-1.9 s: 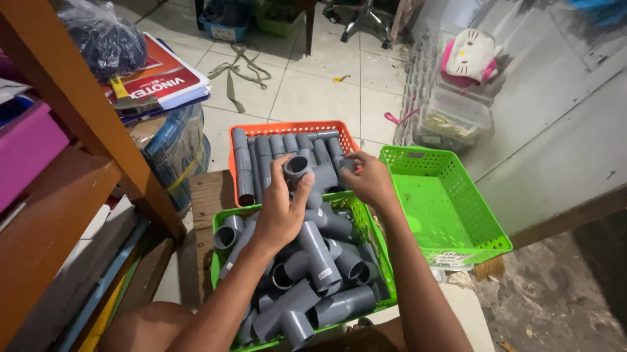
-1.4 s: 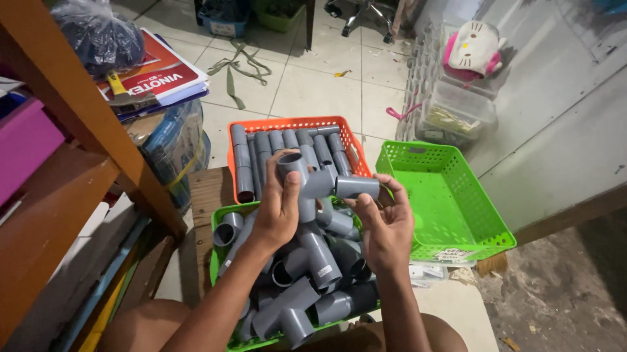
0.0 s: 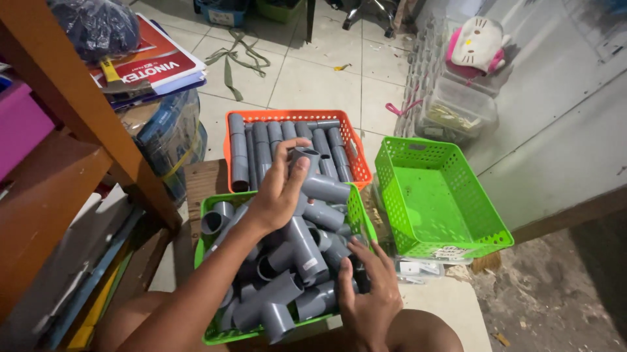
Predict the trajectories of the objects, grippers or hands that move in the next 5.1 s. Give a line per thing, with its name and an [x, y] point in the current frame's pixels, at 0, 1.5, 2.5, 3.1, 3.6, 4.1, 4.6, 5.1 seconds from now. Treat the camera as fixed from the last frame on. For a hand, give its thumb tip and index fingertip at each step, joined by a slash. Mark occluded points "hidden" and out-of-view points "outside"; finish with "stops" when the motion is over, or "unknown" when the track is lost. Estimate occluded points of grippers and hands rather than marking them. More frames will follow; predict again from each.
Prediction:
gray PVC tee fitting: [312, 180] [329, 159] [332, 174] [326, 188] [322, 169] [328, 160] [317, 159] [326, 168]
short gray PVC pipe: hidden [352, 225] [352, 225] [352, 225] [353, 228] [391, 207] [362, 194] [356, 193]
short gray PVC pipe: hidden hidden [370, 165] [352, 160] [303, 130] hidden hidden hidden
left hand: [303, 162]/[308, 145] [318, 154]/[312, 136] [324, 167]/[322, 157] [330, 178]/[353, 148] [314, 151]/[300, 132] [307, 149]/[297, 149] [297, 151]/[284, 144] [307, 155]/[298, 153]
right hand: [348, 260]/[349, 245] [353, 147]/[356, 139] [373, 173]/[379, 154] [375, 167]/[359, 146] [356, 238]/[355, 216] [394, 233]/[410, 212] [365, 220]/[377, 195] [350, 209]/[363, 177]

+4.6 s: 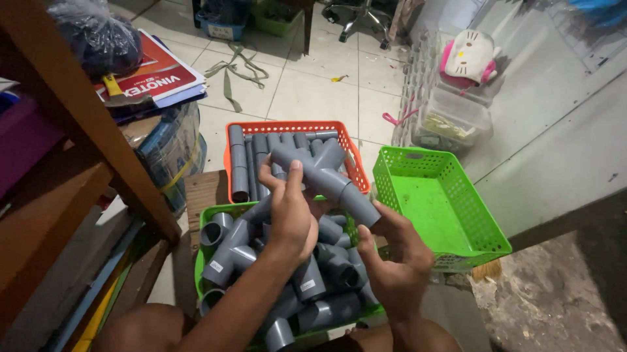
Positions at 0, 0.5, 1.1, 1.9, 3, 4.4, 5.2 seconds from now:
gray PVC tee fitting: [315, 170] [322, 178] [317, 177] [316, 180] [315, 180] [356, 212] [420, 166]
short gray PVC pipe: [359, 205] [353, 203] [338, 205] [327, 219] [305, 222] [336, 244] [406, 173]
short gray PVC pipe: hidden hidden [333, 146] [333, 145] [381, 176] hidden hidden
left hand: [295, 163]/[283, 156] [306, 167]/[297, 165] [296, 162]/[284, 162] [310, 164]/[304, 158] [306, 160]/[309, 149] [355, 175]/[355, 154] [406, 162]/[406, 163]
right hand: [363, 230]/[375, 206] [348, 220]/[360, 188] [349, 154]/[355, 144] [319, 164]/[324, 149] [387, 184]/[392, 166] [322, 268]/[354, 153] [388, 185]/[413, 152]

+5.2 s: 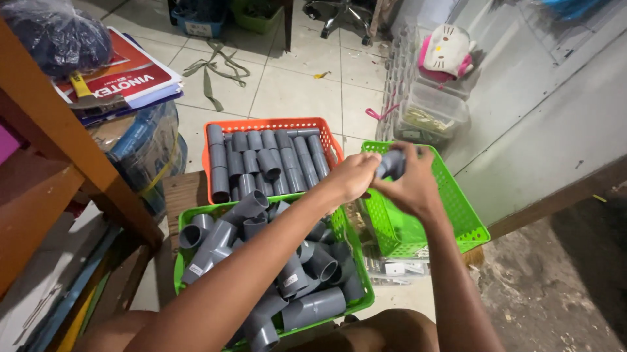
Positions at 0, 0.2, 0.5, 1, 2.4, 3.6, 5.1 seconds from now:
gray PVC tee fitting: [391, 164] [404, 159] [397, 173] [390, 172] [385, 184] stops
short gray PVC pipe: [379, 171] [389, 159] [383, 171] [377, 170] [367, 180] stops
green perforated plastic basket: [420, 200] [420, 200] [419, 197] [412, 191] [420, 220] [412, 234] [418, 218]
left hand: [384, 159]/[386, 160] [373, 167]/[374, 159] [367, 191]/[370, 184] [375, 212]/[375, 198] [397, 280]/[394, 280] [406, 288]/[402, 272] [309, 239]/[303, 192]
right hand: [369, 181]/[392, 148] [381, 169]/[411, 154] [375, 178]/[405, 173] [376, 185]/[397, 170] [389, 209]/[394, 184] [397, 236]/[398, 209] [372, 247]/[362, 231]

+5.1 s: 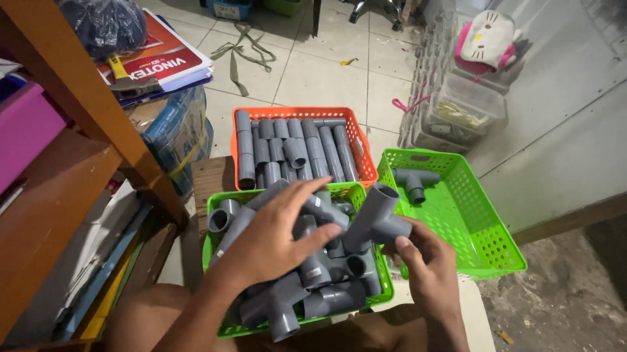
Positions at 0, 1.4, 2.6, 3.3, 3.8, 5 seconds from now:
gray PVC tee fitting: [374, 219] [325, 124] [345, 144] [335, 135] [315, 128] [324, 129]
short gray PVC pipe: hidden [367, 155] [359, 174] [345, 152] [321, 132] [323, 146]
left hand: [336, 229]/[330, 180] [324, 127]/[311, 126] [341, 149]/[333, 143] [350, 163]/[318, 118] [316, 127]/[297, 118] [319, 146]/[311, 123]
right hand: [397, 241]/[387, 224] [370, 166]/[377, 154] [361, 177]/[370, 172] [353, 160]/[357, 157] [320, 168]/[324, 164] [386, 150]/[395, 136]

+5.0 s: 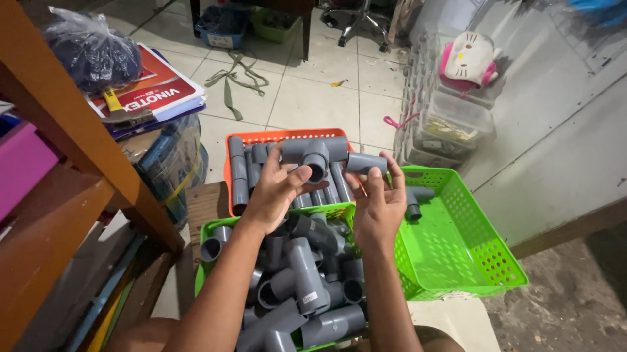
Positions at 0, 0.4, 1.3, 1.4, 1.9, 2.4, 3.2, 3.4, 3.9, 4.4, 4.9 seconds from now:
gray PVC tee fitting: [315, 153] [324, 157] [295, 151] [286, 147] [311, 165] [315, 171] [333, 192] [341, 195] [388, 195] [441, 200] [440, 198]
short gray PVC pipe: [315, 169] [320, 173] [276, 147] [270, 142] [304, 157] [302, 157] [339, 179] [356, 178] [395, 176] [442, 178] [425, 171]
short gray PVC pipe: [367, 164] [374, 166] [313, 181] [307, 177] [295, 197] [294, 199] hidden hidden hidden hidden hidden
short gray PVC pipe: hidden hidden hidden hidden hidden [370, 146] [372, 188] [372, 189] [409, 191] [442, 192] [472, 192]
left hand: [310, 170]/[303, 147] [317, 176]/[306, 137] [273, 135]/[312, 150] [271, 130]/[304, 144] [303, 147]/[317, 160] [296, 146]/[322, 174] [343, 161]/[342, 180] [351, 164]/[341, 193] [388, 210]/[392, 155] [425, 201]/[445, 165] [428, 192]/[422, 166]
right hand: [377, 170]/[386, 156] [382, 173]/[386, 162] [318, 185]/[339, 160] [334, 166]/[341, 150] [305, 181]/[318, 171] [371, 156]/[381, 143] [356, 181]/[366, 155] [356, 176]/[364, 160] [412, 183]/[400, 182] [455, 179]/[453, 172] [402, 226]/[445, 171]

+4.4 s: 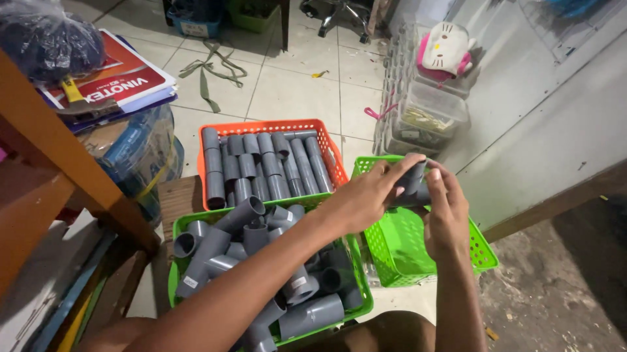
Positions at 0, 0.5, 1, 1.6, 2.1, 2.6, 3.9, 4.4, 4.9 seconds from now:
gray PVC tee fitting: [412, 189] [413, 186] [408, 184] [408, 178] [409, 167] [393, 174] [390, 216] stops
short gray PVC pipe: [416, 167] [401, 160] [405, 160] [406, 156] [408, 148] [393, 160] [383, 200] stops
short gray PVC pipe: [417, 181] [445, 181] [434, 183] hidden hidden hidden hidden hidden [415, 220]
gray PVC tee fitting with white label: [297, 282] [297, 282] [297, 282] [297, 282] [297, 282] [297, 282] [297, 282] [297, 282] [280, 256]
left hand: [400, 191]/[419, 154] [404, 182]/[398, 156] [405, 180]/[401, 154] [403, 173]/[401, 148] [403, 170]/[397, 148] [376, 244]/[383, 237] [411, 298]/[415, 287] unknown
right hand: [429, 169]/[427, 162] [379, 217]/[420, 161] [371, 219]/[414, 151] [377, 211]/[415, 143] [384, 197]/[416, 139] [376, 196]/[398, 153] [390, 227]/[401, 186] [358, 205]/[365, 174] [271, 272]/[282, 219]

